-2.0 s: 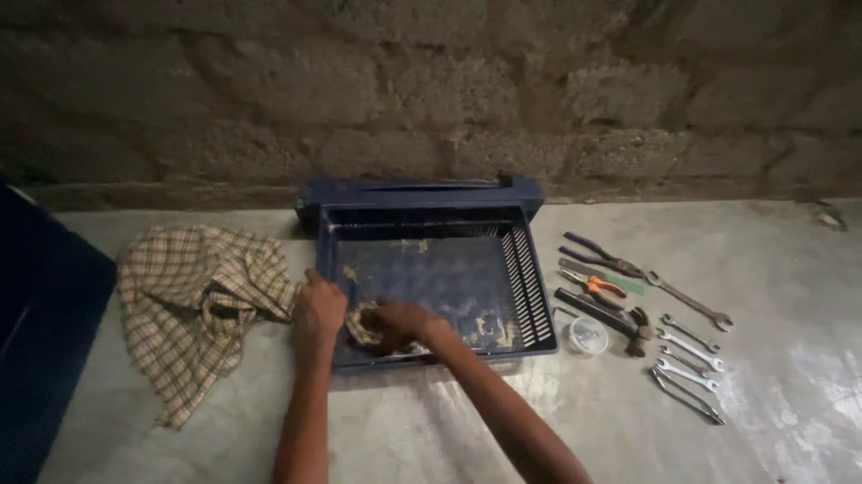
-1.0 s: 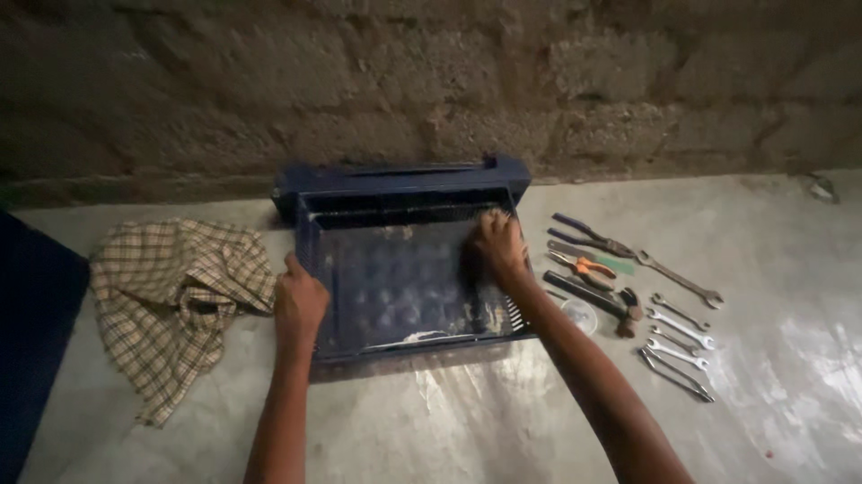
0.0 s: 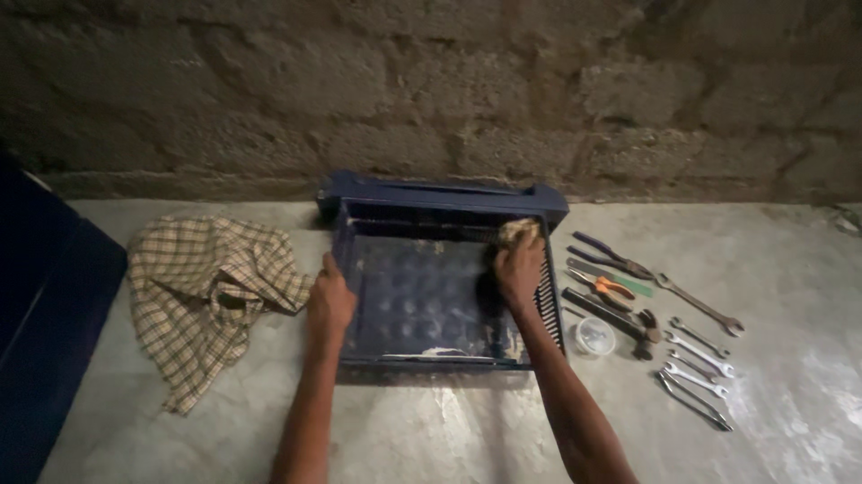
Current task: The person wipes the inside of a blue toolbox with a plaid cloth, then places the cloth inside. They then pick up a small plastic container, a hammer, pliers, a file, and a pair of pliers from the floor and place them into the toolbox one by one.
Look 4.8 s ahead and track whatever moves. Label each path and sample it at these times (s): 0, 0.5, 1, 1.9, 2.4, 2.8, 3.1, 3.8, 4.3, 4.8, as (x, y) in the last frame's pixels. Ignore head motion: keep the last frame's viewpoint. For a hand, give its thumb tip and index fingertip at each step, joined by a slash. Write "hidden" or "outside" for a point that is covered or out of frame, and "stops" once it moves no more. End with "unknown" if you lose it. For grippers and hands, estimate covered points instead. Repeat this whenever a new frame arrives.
small beige plaid cloth: (517, 238) (437, 225) (374, 214) (345, 314) (365, 323) (431, 328) (518, 334) (509, 262) (487, 275) (428, 290)
left hand: (342, 285)/(326, 255) (346, 270)/(327, 257) (335, 265)/(333, 269) (326, 266)/(327, 273) (344, 272)/(333, 273) (345, 272)/(333, 273) (343, 275)/(333, 273) (345, 277)/(333, 275) (340, 279)/(334, 276) (342, 283)/(330, 282)
right hand: (505, 249)/(532, 227) (429, 218)/(449, 211) (373, 226)/(377, 208) (337, 311)/(341, 293) (369, 341)/(352, 307) (437, 336)/(427, 328) (518, 328)/(524, 325) (508, 273)/(511, 243) (491, 295)/(499, 264) (464, 303)/(475, 263)

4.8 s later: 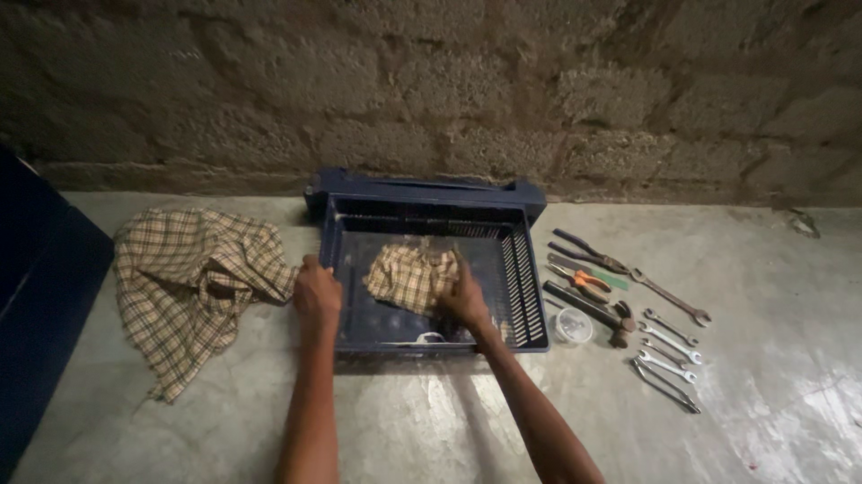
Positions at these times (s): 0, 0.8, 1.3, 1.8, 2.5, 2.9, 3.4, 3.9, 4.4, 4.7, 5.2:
small beige plaid cloth: (412, 277) (429, 270) (423, 277) (406, 283) (424, 265) (440, 239) (438, 218) (426, 207) (448, 181) (476, 205) (446, 179)
left hand: (328, 268)/(317, 267) (408, 312)/(408, 281) (405, 304)/(401, 280) (391, 262)/(391, 288) (396, 284)/(396, 281) (425, 280)/(395, 238) (426, 197)/(428, 155) (359, 167)/(373, 140) (355, 107)/(374, 88) (485, 169)/(459, 141) (438, 106)/(435, 115)
right hand: (446, 290)/(457, 251) (473, 283)/(471, 284) (465, 284)/(468, 285) (425, 301)/(420, 308) (468, 262)/(463, 260) (474, 215)/(461, 209) (438, 186)/(436, 179) (512, 149)/(522, 155) (524, 124)/(525, 135) (506, 94)/(503, 114) (463, 98)/(457, 118)

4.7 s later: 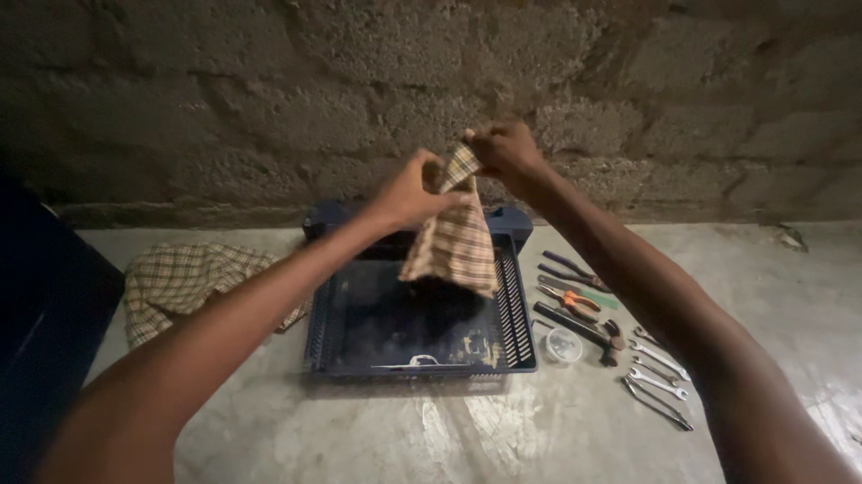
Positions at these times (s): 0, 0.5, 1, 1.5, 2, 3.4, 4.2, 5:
small beige plaid cloth: (453, 235) (421, 212) (404, 222) (399, 176) (412, 212) (425, 301) (415, 294) (412, 291)
left hand: (458, 202)/(434, 177) (411, 147)/(409, 155) (410, 152)/(405, 156) (309, 131)/(313, 117) (258, 138)/(273, 122) (272, 196)/(277, 183) (305, 192)/(310, 186) (317, 215)/(316, 194)
right hand: (475, 133)/(473, 151) (431, 140)/(429, 157) (420, 156)/(412, 161) (474, 121)/(474, 122) (551, 117)/(545, 102) (593, 176)/(583, 196) (538, 205)/(543, 200) (508, 213)/(516, 215)

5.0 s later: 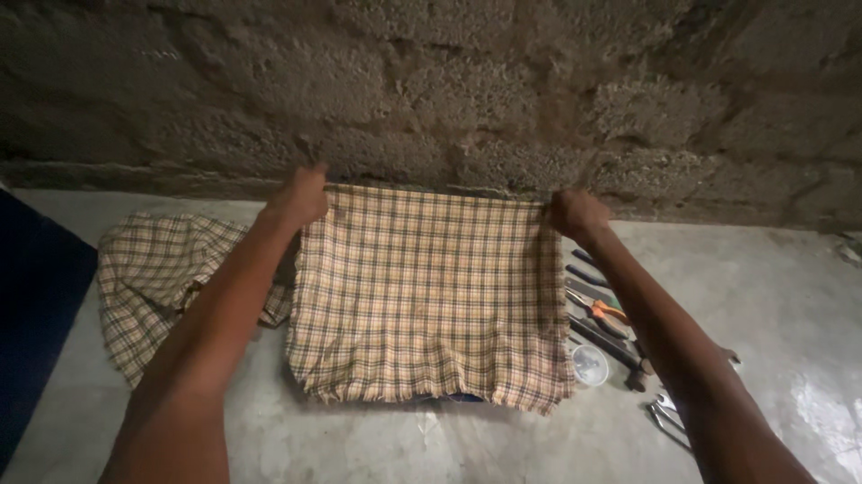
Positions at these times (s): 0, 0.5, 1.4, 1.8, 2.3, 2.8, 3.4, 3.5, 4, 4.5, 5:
small beige plaid cloth: (428, 293) (419, 293) (419, 317) (421, 319) (419, 319) (425, 316) (429, 297) (425, 294) (424, 293) (424, 293) (425, 240)
left hand: (323, 197)/(322, 170) (366, 262)/(370, 255) (357, 318)/(370, 277) (350, 282)/(358, 264) (358, 262)/(374, 237) (358, 245)/(357, 237) (331, 198)/(323, 175) (331, 216)/(325, 175) (338, 240)/(332, 205) (321, 207)/(323, 203) (289, 159)/(287, 148)
right hand: (546, 210)/(555, 212) (483, 266)/(468, 258) (516, 318)/(493, 278) (491, 283)/(479, 275) (509, 272)/(499, 249) (533, 230)/(531, 223) (542, 223)/(549, 206) (537, 225)/(546, 204) (521, 244)/(527, 222) (538, 225)/(535, 205) (564, 178)/(560, 184)

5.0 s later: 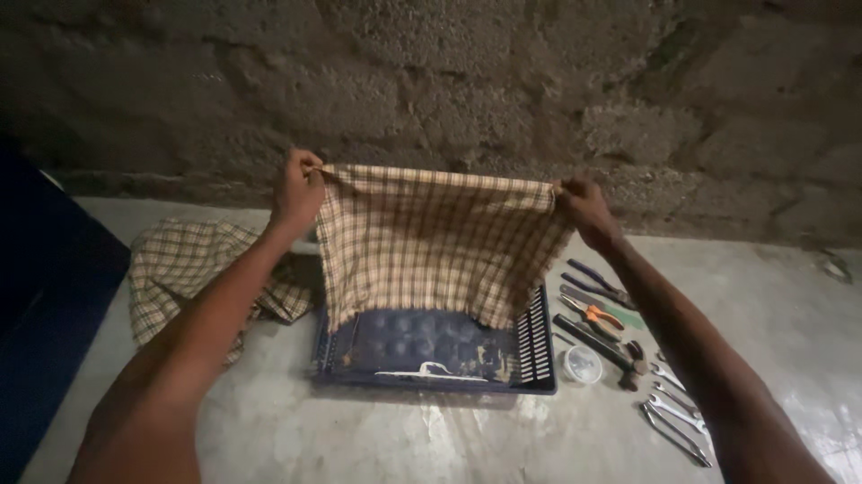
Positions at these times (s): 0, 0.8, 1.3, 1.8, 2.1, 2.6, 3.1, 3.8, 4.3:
small beige plaid cloth: (431, 245) (447, 324) (439, 331) (437, 320) (436, 322) (427, 320) (432, 318) (430, 321) (428, 327)
left hand: (315, 171)/(314, 162) (306, 240)/(321, 236) (324, 230)/(321, 235) (334, 231)/(336, 229) (335, 232)/(338, 232) (345, 238)/(346, 223) (386, 318)/(381, 269) (369, 307)/(372, 286) (374, 322)/(369, 270)
right hand: (556, 192)/(554, 197) (599, 241)/(583, 244) (549, 251)/(545, 248) (530, 246)/(542, 244) (531, 254)/(541, 237) (504, 286)/(487, 278) (489, 324)/(482, 306) (492, 309)/(486, 302) (490, 318)/(498, 295)

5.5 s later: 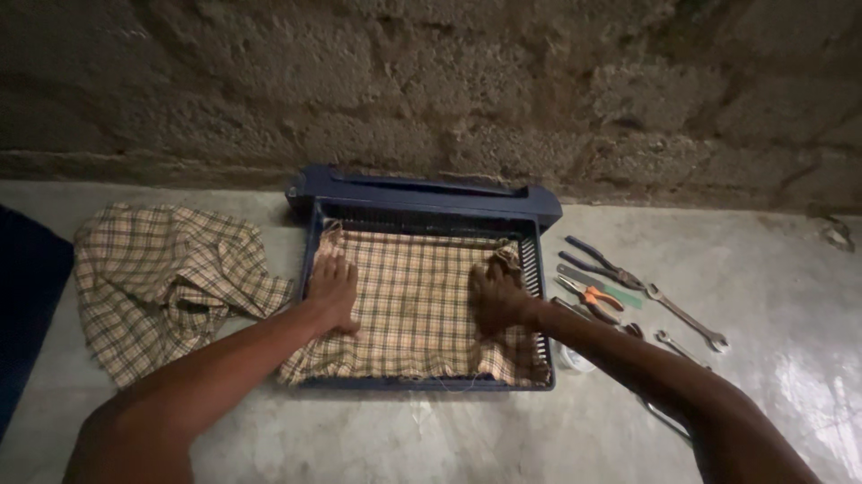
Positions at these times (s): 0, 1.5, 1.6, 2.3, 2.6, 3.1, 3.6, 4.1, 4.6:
left hand: (354, 337)/(350, 263) (318, 356)/(328, 301) (320, 355)/(329, 299) (351, 292)/(351, 278) (380, 218)/(367, 200) (430, 154)/(411, 106) (447, 260)/(427, 224) (459, 283)/(447, 246) (485, 310)/(473, 272)
right hand: (488, 334)/(480, 300) (492, 342)/(487, 294) (484, 345)/(487, 302) (487, 276)/(491, 242) (500, 203)/(513, 172) (491, 131)/(511, 101) (499, 236)/(510, 209) (512, 278)/(529, 249) (509, 296)/(544, 260)

